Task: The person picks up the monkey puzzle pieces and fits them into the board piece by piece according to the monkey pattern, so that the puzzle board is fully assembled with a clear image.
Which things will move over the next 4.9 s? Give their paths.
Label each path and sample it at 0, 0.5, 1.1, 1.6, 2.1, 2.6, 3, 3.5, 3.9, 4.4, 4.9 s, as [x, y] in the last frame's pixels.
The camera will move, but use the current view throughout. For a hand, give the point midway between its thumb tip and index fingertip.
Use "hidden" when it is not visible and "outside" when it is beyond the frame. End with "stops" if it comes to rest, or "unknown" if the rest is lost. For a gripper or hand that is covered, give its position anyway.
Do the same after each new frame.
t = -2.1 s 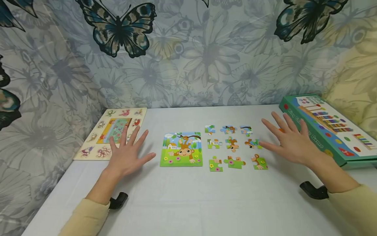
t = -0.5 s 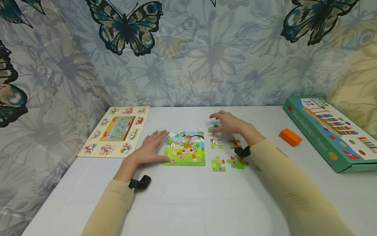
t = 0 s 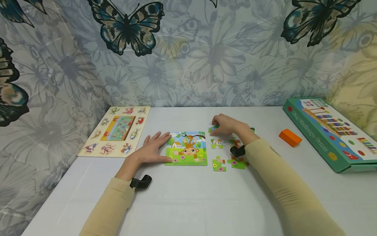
corner puzzle piece with sky and tree: [213, 129] [214, 128] [213, 128] [196, 131] [178, 136] stops
right hand: [216, 129] [219, 128] [219, 124] [202, 128] [188, 133] [185, 135] [185, 139] [185, 140] [185, 140] [190, 135] [207, 126]

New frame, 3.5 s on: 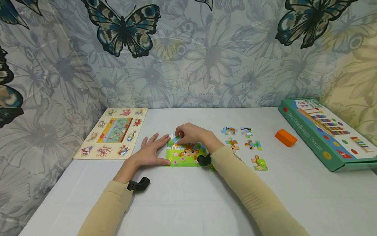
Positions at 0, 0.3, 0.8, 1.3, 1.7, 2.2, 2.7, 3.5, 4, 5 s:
blue puzzle piece with branch and monkey tail: [229, 131] [229, 131] [229, 131] [229, 131] [229, 131] [229, 131] [227, 131] [229, 131] [224, 130] [192, 138]
right hand: [182, 141] [182, 141] [187, 136] [204, 127] [220, 124] [231, 127] [234, 131] [238, 128] [231, 127] [198, 134]

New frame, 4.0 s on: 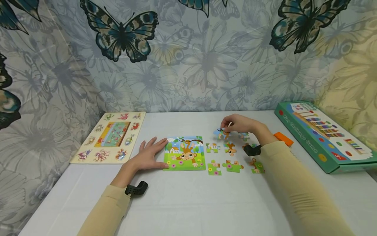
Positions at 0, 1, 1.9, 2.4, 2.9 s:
blue puzzle piece with branch and monkey tail: [221, 133] [189, 141] [184, 142] stops
right hand: [228, 130] [196, 137] [190, 140] stops

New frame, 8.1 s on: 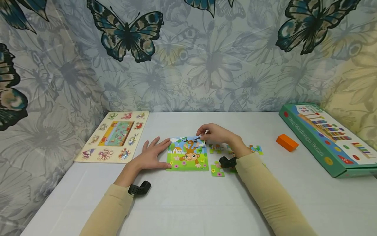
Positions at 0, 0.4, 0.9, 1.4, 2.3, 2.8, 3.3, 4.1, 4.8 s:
right hand: [204, 137] [203, 139] [203, 139] [200, 144] [208, 141] [216, 145] [220, 149] [219, 149] [221, 145]

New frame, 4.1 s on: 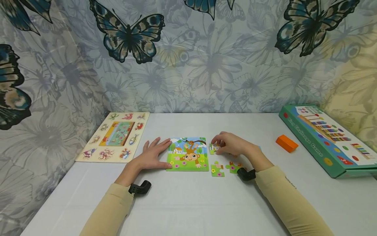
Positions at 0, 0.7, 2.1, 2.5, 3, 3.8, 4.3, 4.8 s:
puzzle piece with white house and fence: [215, 148] [216, 148] [200, 146] [192, 147] [178, 148] [175, 149] stops
right hand: [219, 149] [221, 145] [204, 143] [195, 144] [185, 146] [180, 150] [180, 153] [179, 154]

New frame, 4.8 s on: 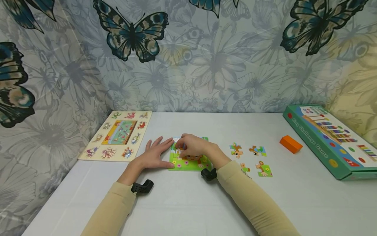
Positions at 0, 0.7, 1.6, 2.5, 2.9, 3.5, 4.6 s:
right hand: [182, 153] [182, 153] [198, 146] [227, 144] [236, 146] [238, 150] [241, 147]

